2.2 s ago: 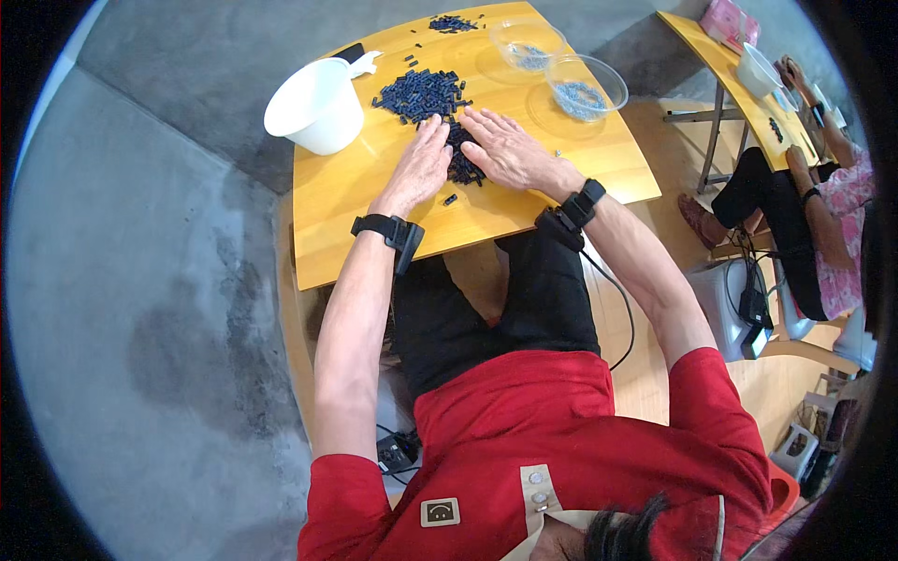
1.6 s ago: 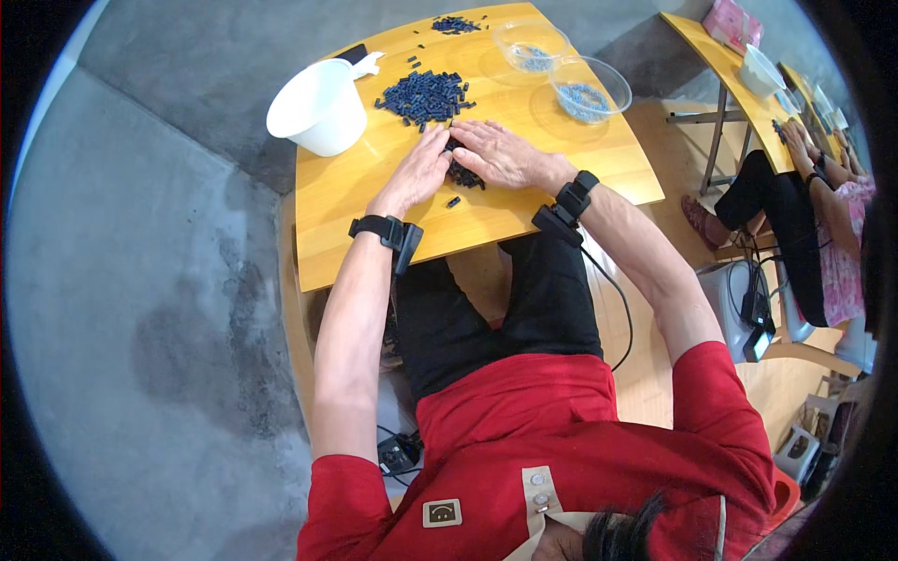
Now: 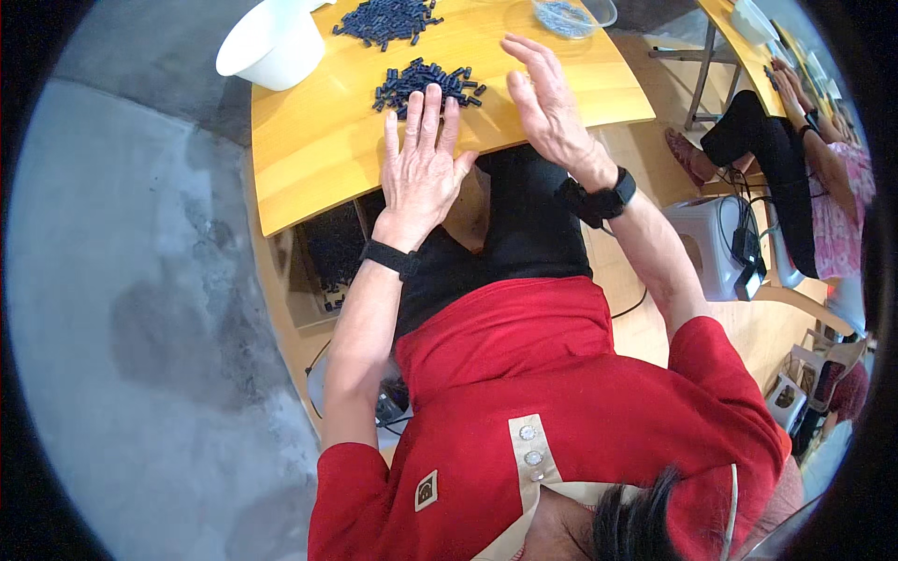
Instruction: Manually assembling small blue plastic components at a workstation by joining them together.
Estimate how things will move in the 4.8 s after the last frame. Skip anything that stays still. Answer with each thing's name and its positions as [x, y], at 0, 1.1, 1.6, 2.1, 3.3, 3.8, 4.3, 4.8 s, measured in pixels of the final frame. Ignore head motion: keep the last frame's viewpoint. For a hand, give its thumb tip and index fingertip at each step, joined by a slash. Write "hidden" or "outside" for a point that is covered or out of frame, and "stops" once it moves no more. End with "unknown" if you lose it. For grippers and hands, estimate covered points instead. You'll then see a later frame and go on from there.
left hand: [469, 154]/[454, 100] [403, 275]/[399, 264] [403, 278]/[397, 268] [410, 281]/[401, 271] [402, 269]/[395, 255] [452, 246]/[450, 225] [450, 240]/[448, 223] [491, 176]/[489, 164]
right hand: [510, 78]/[508, 45] [518, 208]/[520, 202] [526, 204]/[529, 195] [509, 218]/[509, 209] [526, 181]/[525, 171] [532, 105]/[529, 73] [550, 90]/[543, 70] [542, 83]/[541, 76]

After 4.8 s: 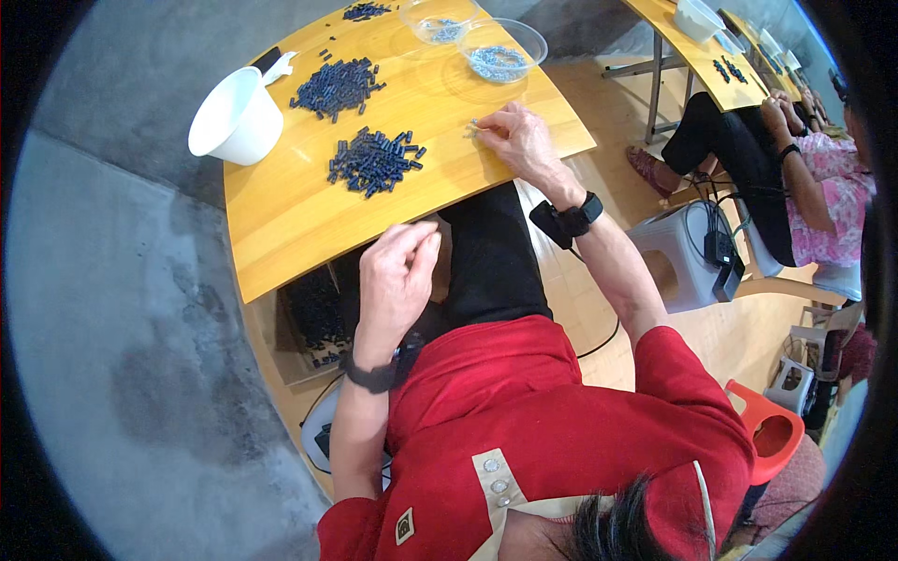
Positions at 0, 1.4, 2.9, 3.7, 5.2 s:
small tangle of metal springs: [473, 128] [466, 140] stops
left hand: [434, 238]/[433, 227] [462, 140]/[469, 149] [470, 150]/[474, 151] [463, 147]/[469, 152] [464, 148]/[464, 149]
right hand: [484, 134]/[483, 128] [474, 152]/[481, 145] [475, 158]/[483, 149] [478, 152]/[481, 147] [478, 150]/[483, 143]

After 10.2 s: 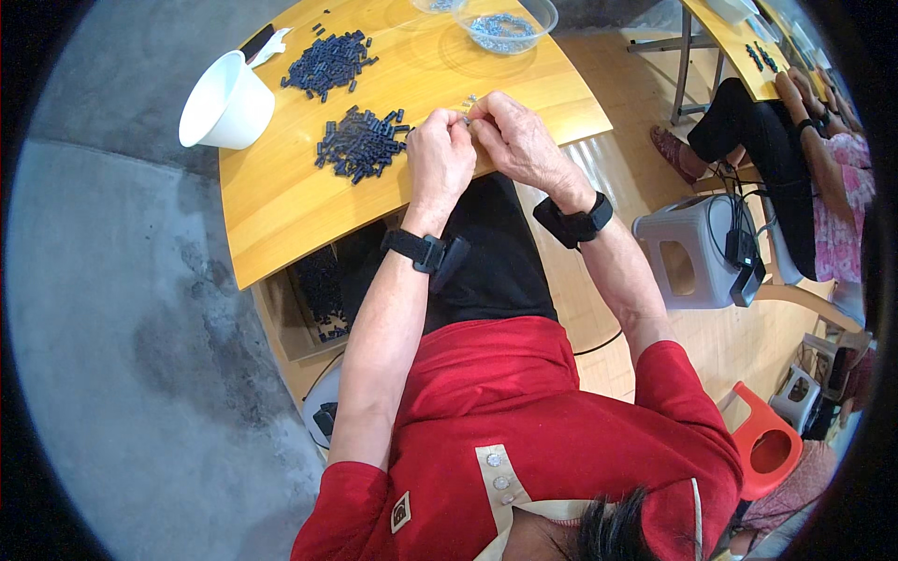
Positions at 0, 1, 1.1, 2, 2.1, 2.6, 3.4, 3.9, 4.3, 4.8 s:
small tangle of metal springs: hidden hidden hidden hidden [475, 95] [475, 110] [471, 113] [467, 117] [470, 119] hidden
left hand: [461, 122]/[460, 123] [452, 120]/[449, 117] [453, 121]/[450, 118] [455, 119]/[451, 113] [452, 116]/[449, 106] [465, 115]/[465, 110] [469, 114]/[473, 115] stops
right hand: [476, 125]/[479, 117] [478, 115]/[486, 108] [478, 115]/[486, 108] [477, 97]/[477, 89] [478, 100]/[479, 93] [485, 111]/[480, 105] [475, 124]/[480, 115] [474, 126]/[477, 115] [476, 125]/[479, 117] [480, 132]/[461, 111]

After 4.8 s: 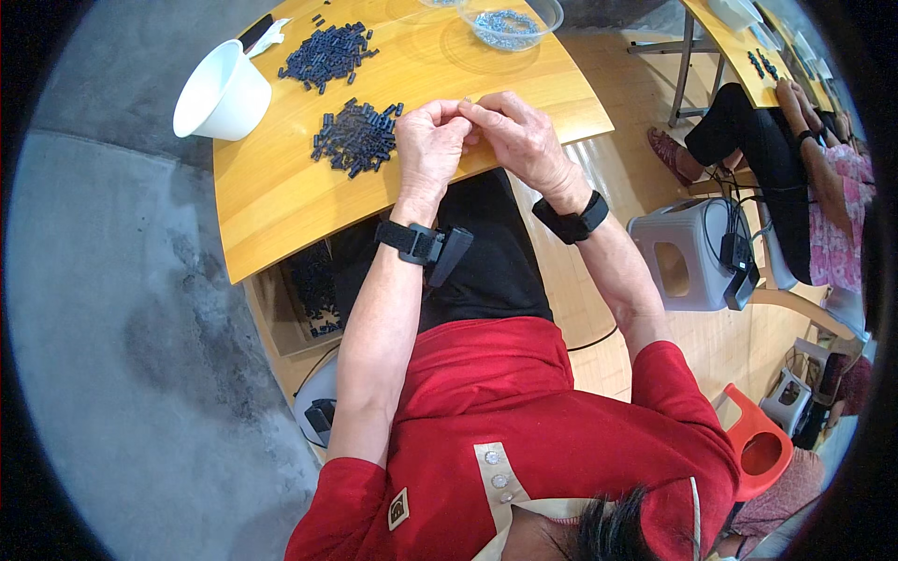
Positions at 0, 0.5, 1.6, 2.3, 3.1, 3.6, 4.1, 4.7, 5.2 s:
dark blue plastic cap: hidden hidden hidden hidden hidden hidden hidden [403, 185] [399, 271]
left hand: [465, 117]/[474, 113] [458, 116]/[456, 108] [438, 124]/[435, 115] [322, 190]/[320, 183] [321, 230]/[317, 223] [325, 228]/[322, 221] [323, 261]/[321, 251] [375, 261]/[376, 249] [396, 282]/[390, 258]
right hand: [481, 128]/[463, 107] [495, 97]/[499, 93] [495, 101]/[488, 96] [502, 99]/[492, 94] [418, 137]/[411, 131] [416, 141]/[411, 134] [422, 142]/[422, 138] [415, 197]/[414, 187] [408, 269]/[401, 268]

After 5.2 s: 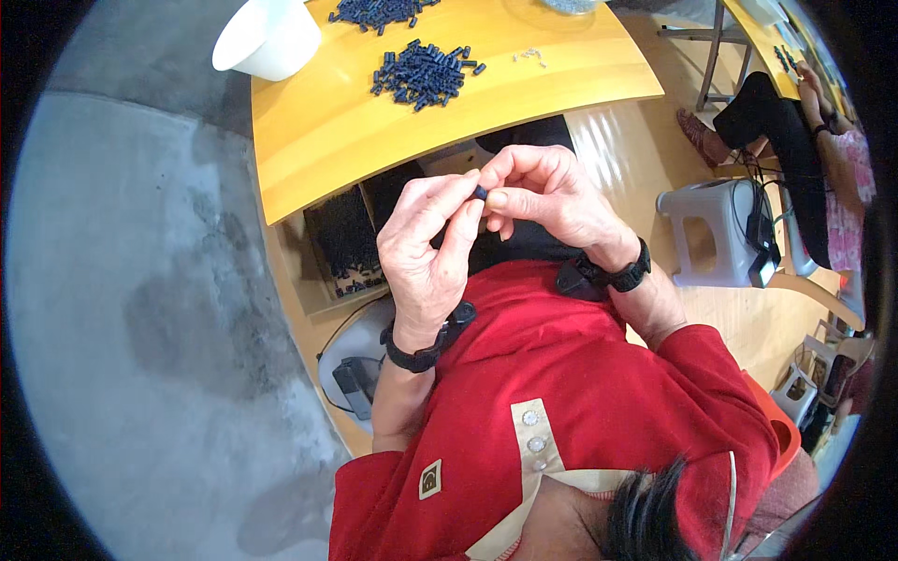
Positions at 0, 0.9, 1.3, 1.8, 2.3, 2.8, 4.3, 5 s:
dark blue plastic cap: [480, 194] [478, 206] [467, 196] [458, 192] [461, 186] [453, 193] [482, 212] [461, 194]
left hand: [475, 205]/[474, 178] [475, 218]/[478, 201] [469, 205]/[464, 189] [453, 199]/[453, 190] [455, 194]/[455, 186] [450, 200]/[449, 189] [471, 219]/[469, 208] [455, 203]/[451, 195]
right hand: [491, 191]/[480, 192] [491, 212]/[477, 200] [478, 199]/[484, 195] [550, 69]/[550, 66] [537, 97]/[534, 94] [493, 165]/[488, 164] [491, 212]/[493, 202] [467, 111]/[466, 103]

